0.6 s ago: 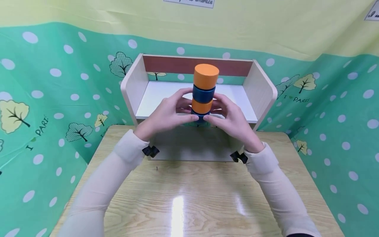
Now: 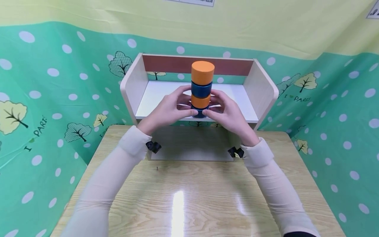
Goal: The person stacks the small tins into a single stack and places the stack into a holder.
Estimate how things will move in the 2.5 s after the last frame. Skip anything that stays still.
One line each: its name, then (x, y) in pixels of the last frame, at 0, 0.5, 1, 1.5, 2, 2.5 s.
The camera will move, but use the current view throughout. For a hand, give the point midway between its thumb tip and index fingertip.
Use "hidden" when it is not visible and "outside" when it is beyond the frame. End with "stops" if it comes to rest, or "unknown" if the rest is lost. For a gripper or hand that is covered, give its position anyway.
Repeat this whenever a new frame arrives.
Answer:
stack of orange and blue tins: (201, 90) (200, 87) (200, 85) (199, 81) (199, 76) (198, 75)

